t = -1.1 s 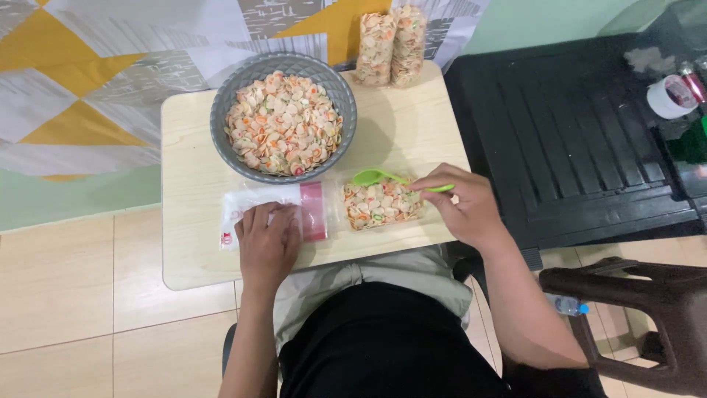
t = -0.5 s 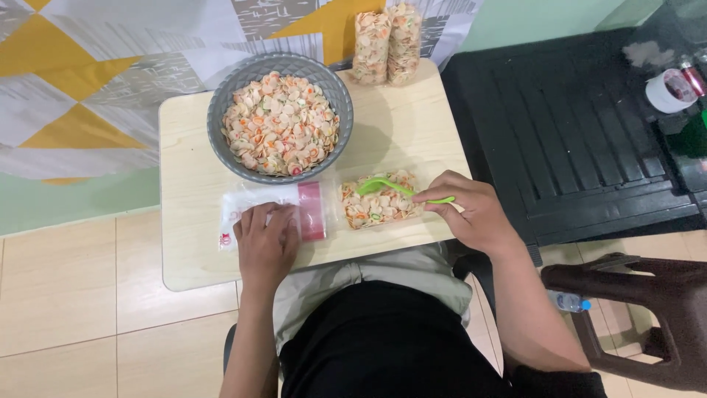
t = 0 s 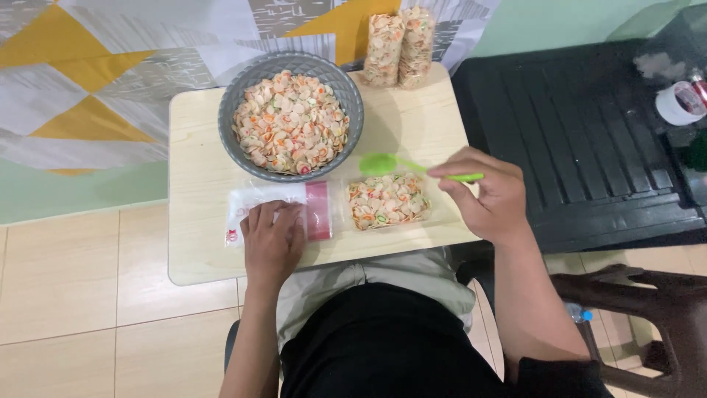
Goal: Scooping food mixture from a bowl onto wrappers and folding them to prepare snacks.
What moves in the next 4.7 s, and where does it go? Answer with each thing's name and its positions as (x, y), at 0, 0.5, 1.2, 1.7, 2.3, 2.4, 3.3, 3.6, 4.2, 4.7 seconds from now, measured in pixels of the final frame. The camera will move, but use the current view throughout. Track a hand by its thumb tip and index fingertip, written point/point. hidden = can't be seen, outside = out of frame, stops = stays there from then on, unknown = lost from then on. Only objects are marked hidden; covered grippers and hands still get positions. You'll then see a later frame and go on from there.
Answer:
green plastic spoon: (415, 167) (331, 125) (355, 115) (392, 130) (400, 189) (413, 191) (323, 141) (345, 112) (356, 115) (416, 159)
right hand: (435, 174)/(425, 172) (336, 120)/(330, 120) (376, 96)/(366, 102) (428, 111)/(416, 113) (424, 195)/(410, 197) (436, 196)/(421, 198) (333, 139)/(327, 135) (350, 103)/(345, 107) (381, 95)/(372, 99) (445, 143)/(436, 147)

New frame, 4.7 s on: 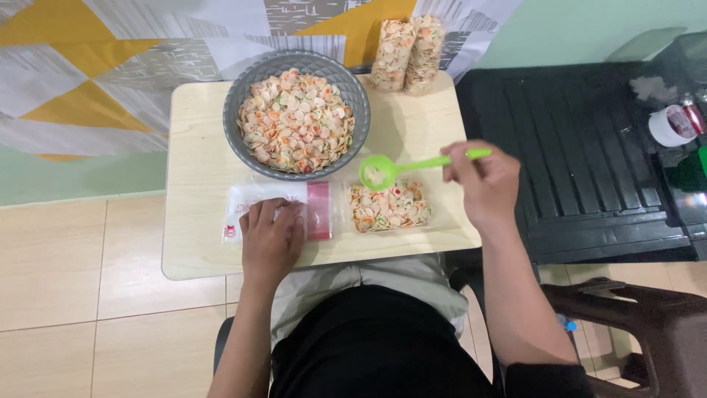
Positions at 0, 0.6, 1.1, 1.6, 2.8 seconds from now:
green plastic spoon: (422, 165) (446, 198) (421, 189) (327, 95) (357, 119)
right hand: (452, 151)/(442, 154) (468, 199)/(456, 200) (439, 191)/(431, 191) (334, 104)/(325, 95) (377, 107)/(370, 107)

